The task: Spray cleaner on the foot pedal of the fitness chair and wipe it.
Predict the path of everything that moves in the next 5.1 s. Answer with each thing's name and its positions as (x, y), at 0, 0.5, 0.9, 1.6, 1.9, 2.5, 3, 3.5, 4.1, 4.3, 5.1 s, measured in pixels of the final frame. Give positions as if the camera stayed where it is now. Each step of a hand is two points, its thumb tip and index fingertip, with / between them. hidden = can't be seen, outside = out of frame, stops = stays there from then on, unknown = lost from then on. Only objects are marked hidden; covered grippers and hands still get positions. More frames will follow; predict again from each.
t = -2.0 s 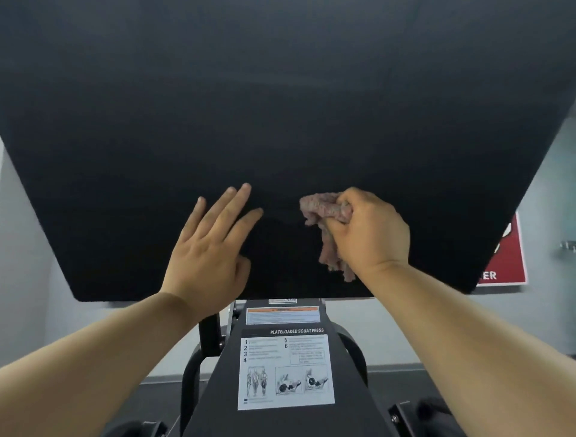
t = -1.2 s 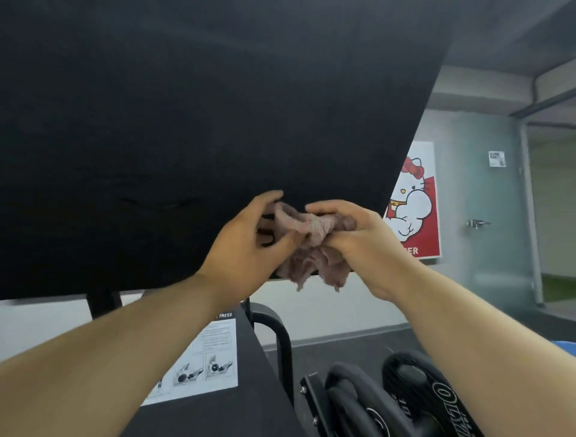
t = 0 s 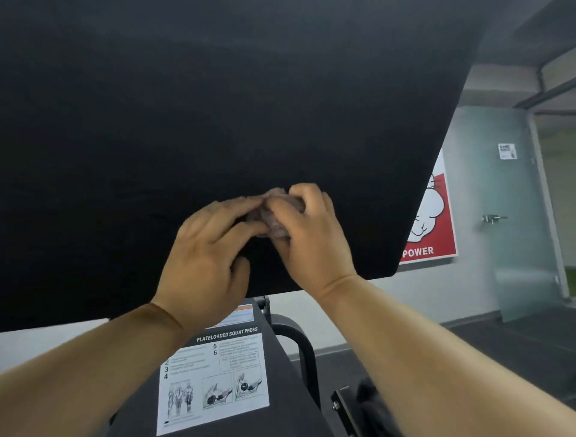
pink cleaning cloth: (275, 214) (423, 207) (172, 213) outside outside outside outside (308, 82) (461, 106) (479, 139) outside
left hand: (234, 253)/(266, 225) (264, 253)/(288, 207) (68, 236)/(66, 156) outside outside outside outside (215, 136)/(227, 66) (335, 169)/(348, 119) (358, 187)/(381, 136) outside
right hand: (275, 230)/(271, 207) (415, 199)/(416, 199) (177, 226)/(166, 197) outside outside outside outside (319, 82)/(298, 54) (478, 105)/(461, 94) (487, 140)/(476, 143) outside

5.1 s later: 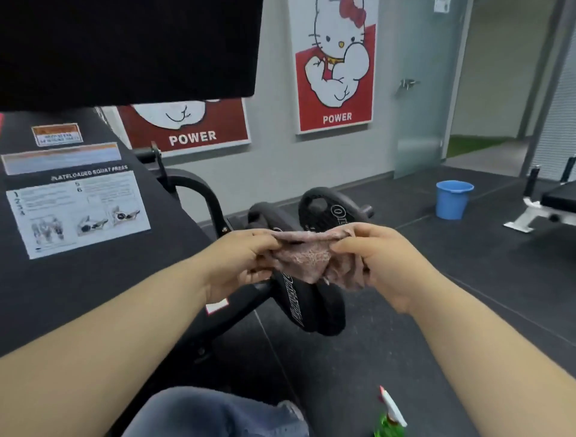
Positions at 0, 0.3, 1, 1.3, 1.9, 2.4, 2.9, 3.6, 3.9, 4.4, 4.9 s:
pink cleaning cloth: (313, 256) (356, 305) (350, 355) (349, 352) (373, 359) (355, 392) (380, 373) (432, 335) (457, 310) outside hidden
green spray bottle: (390, 423) (390, 423) (390, 423) (390, 423) (390, 423) (387, 420) (400, 425) (461, 328) (482, 335) outside hidden
left hand: (278, 249)/(295, 244) (317, 294)/(338, 290) (333, 329)/(344, 332) (337, 329)/(347, 328) (370, 354)/(373, 353) (342, 387)/(360, 386) (377, 355)/(381, 375) (414, 332)/(415, 309) (444, 309)/(455, 294) outside unknown
right hand: (330, 246)/(322, 238) (371, 293)/(359, 294) (355, 359)/(349, 356) (350, 366)/(348, 373) (369, 348)/(370, 340) (385, 421)/(409, 407) (407, 413)/(410, 418) (478, 294)/(479, 305) (484, 304)/(493, 324) outside unknown

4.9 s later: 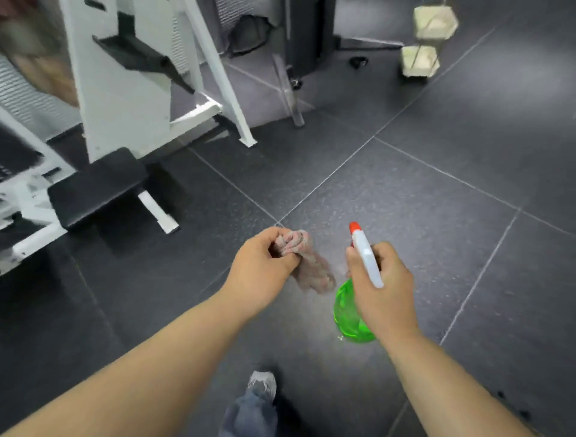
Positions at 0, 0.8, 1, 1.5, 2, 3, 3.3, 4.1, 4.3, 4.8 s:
pink cleaning cloth: (306, 259) outside outside outside hidden hidden hidden hidden hidden hidden
green spray bottle: (356, 300) outside outside outside hidden hidden hidden hidden hidden hidden
left hand: (294, 259)/(302, 248) outside outside unknown
right hand: (349, 248)/(364, 271) outside outside unknown

